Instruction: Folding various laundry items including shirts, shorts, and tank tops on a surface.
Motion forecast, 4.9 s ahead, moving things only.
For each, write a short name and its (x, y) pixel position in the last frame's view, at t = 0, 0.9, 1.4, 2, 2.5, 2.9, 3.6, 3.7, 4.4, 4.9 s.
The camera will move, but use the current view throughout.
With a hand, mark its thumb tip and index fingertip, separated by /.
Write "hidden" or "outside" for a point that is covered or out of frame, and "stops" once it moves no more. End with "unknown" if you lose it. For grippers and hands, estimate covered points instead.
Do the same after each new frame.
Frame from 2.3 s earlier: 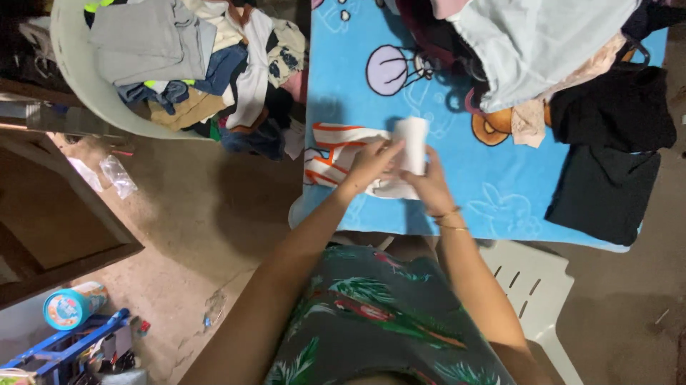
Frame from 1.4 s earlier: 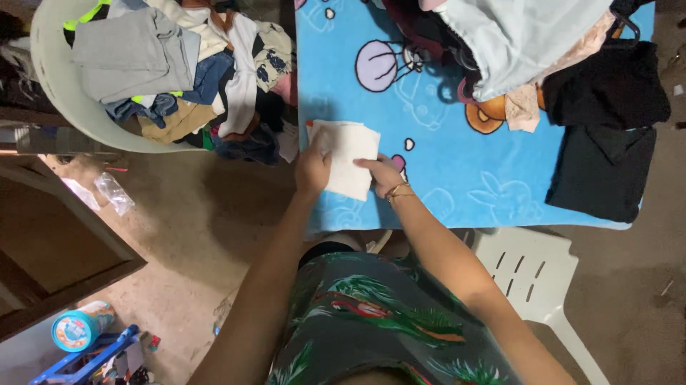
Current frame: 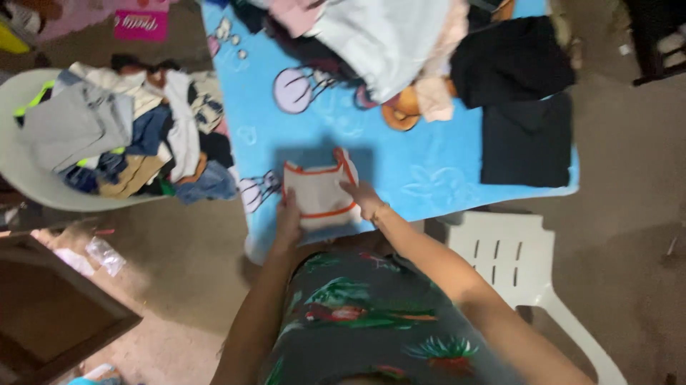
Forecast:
white tank top with orange trim: (320, 192) (549, 137) (551, 144) (559, 149) stops
pink tank top with black trim: (295, 13) (295, 13) (295, 13) (295, 13) (295, 13) (295, 13) (332, 148) (336, 194) (339, 215) (282, 204)
blue plastic hanger: hidden outside outside outside outside outside (314, 222) (349, 175) (355, 132) (381, 203)
left hand: (294, 185)/(303, 199) (504, 161)/(475, 135) (489, 170)/(471, 147) (359, 199)/(356, 197) (320, 212)/(316, 202) (288, 187)/(290, 181) (341, 173)/(342, 156) (331, 180)/(327, 149) (342, 213)/(353, 202) (192, 140)/(203, 133)
right hand: (342, 183)/(342, 183) (547, 147)/(558, 137) (548, 149)/(559, 133) (556, 117)/(588, 92) outside outside (396, 196)/(386, 198) (409, 177)/(401, 167) (391, 178)/(407, 151) (443, 222)/(416, 195)

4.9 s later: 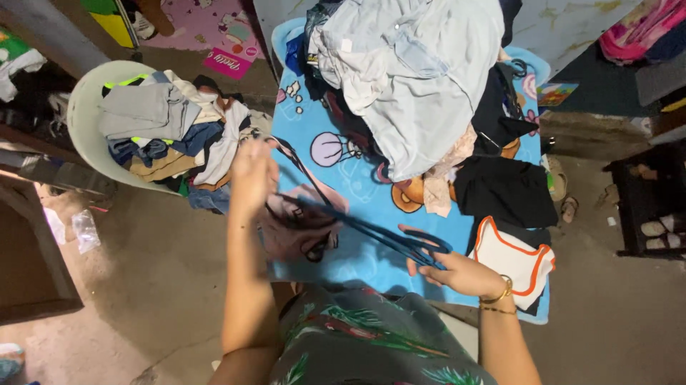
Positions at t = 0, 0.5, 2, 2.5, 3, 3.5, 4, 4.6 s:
pink tank top with black trim: (300, 219) (317, 219) (309, 210) (367, 177) (356, 175) (299, 148) (284, 147) (316, 192)
blue plastic hanger: (381, 234) (498, 151) (504, 62) stops
left hand: (266, 146)/(273, 146) (367, 238)/(371, 236) (344, 224)/(335, 206) (367, 125)/(375, 107) (321, 90)/(324, 56) (144, 57)/(138, 55) (249, 232)/(257, 219) (274, 220)/(261, 225)
right hand: (420, 271)/(405, 246) (446, 208)/(439, 198) (539, 85)/(541, 78) (483, 137)/(482, 138) (387, 170)/(387, 165) (414, 64)/(410, 44) (408, 172)/(392, 164) (367, 212)/(369, 213)

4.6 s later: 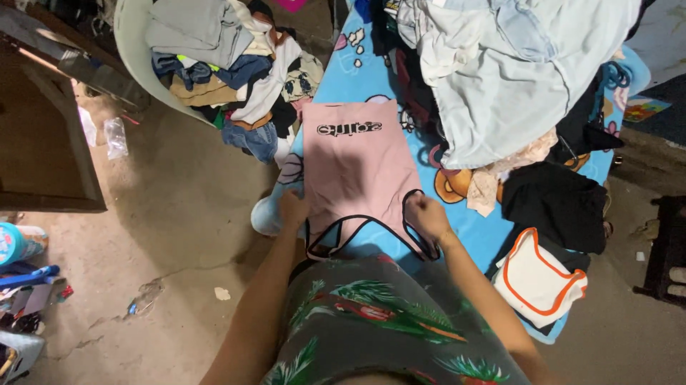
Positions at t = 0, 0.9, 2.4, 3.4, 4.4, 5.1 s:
pink tank top with black trim: (359, 171) (349, 189) (361, 197) (372, 208) (333, 194) (333, 194)
left hand: (309, 188)/(294, 189) (302, 208)/(303, 212) (318, 223)/(316, 227) (280, 161)/(289, 159) (410, 182)/(405, 171) (454, 238)/(475, 228)
right hand: (406, 206)/(407, 207) (411, 198)/(410, 198) (413, 226)/(413, 229) (510, 210)/(517, 225) (380, 183)/(373, 169) (444, 136)/(444, 125)

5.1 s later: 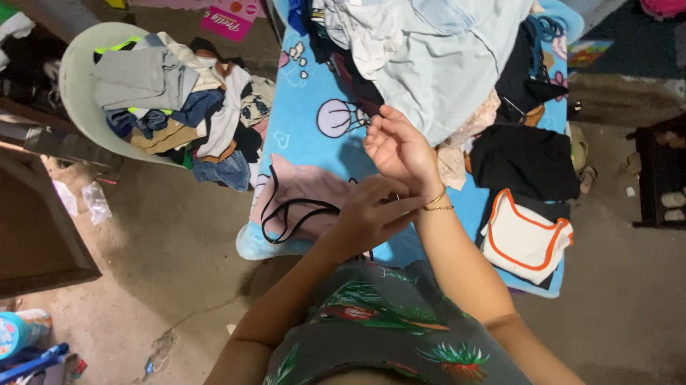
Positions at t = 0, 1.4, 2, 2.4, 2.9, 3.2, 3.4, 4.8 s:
pink tank top with black trim: (305, 203) (305, 203) (305, 203) (305, 203) (334, 197) (344, 163) (356, 196) (350, 169)
left hand: (414, 215)/(426, 199) (396, 232)/(401, 222) (395, 232)/(392, 227) (342, 181)/(333, 175) (289, 155)/(291, 158) (268, 187)/(270, 178) (288, 218)/(291, 219) (272, 162)/(271, 148)
right hand: (386, 120)/(383, 109) (366, 213)/(368, 199) (337, 212)/(336, 202) (356, 217)/(354, 214) (394, 188)/(397, 186) (443, 206)/(450, 201) (431, 243)/(426, 236) (436, 177)/(427, 148)

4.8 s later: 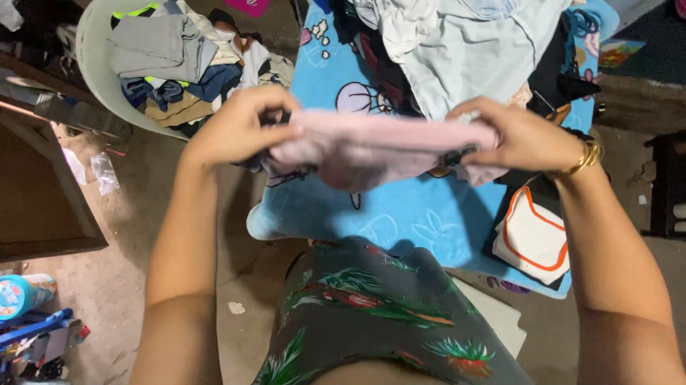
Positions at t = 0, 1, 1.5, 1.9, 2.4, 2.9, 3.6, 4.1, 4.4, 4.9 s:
pink tank top with black trim: (375, 148) (384, 188) (373, 199) (375, 202) (386, 181) (387, 168) (388, 174) (392, 182) (392, 183) (388, 196)
left hand: (300, 134)/(299, 120) (318, 232)/(326, 225) (283, 193)/(272, 186) (324, 130)/(302, 117) (317, 105)/(316, 101) (326, 171)/(322, 166) (294, 185)/(282, 173) (298, 201)/(299, 182) (295, 183)/(287, 176) (272, 185)/(271, 188)
right hand: (464, 161)/(457, 130) (433, 249)/(428, 237) (446, 217)/(441, 210) (438, 166)/(439, 174) (480, 156)/(479, 155) (465, 207)/(460, 205) (441, 257)/(441, 243) (436, 255)/(439, 238) (437, 261)/(438, 246) (439, 271)/(436, 267)

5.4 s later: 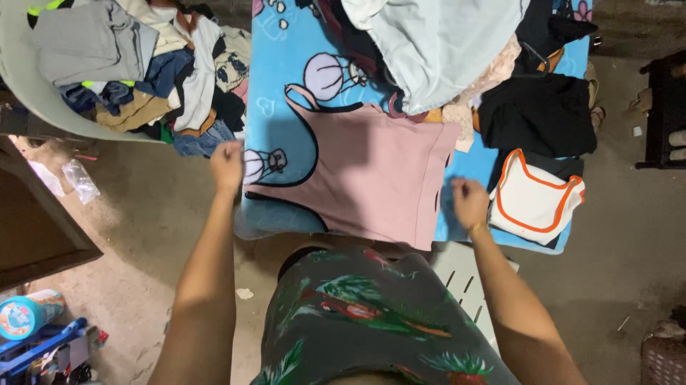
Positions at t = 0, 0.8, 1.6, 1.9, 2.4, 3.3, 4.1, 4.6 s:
pink tank top with black trim: (367, 174) (367, 170) (368, 172) (369, 162) (364, 166) (358, 168) (351, 185) (350, 187)
left hand: (237, 143)/(238, 141) (280, 84)/(276, 92) (252, 194)/(257, 184) (261, 156)/(260, 153) (253, 170)/(252, 166) (283, 86)/(278, 91) (253, 122)/(258, 129) (262, 137)/(257, 135)
right hand: (457, 182)/(456, 182) (463, 125)/(466, 126) (426, 235)/(420, 224) (437, 195)/(441, 198) (436, 202)/(433, 196) (438, 145)/(449, 144) (425, 197)/(435, 201) (417, 202)/(430, 211)

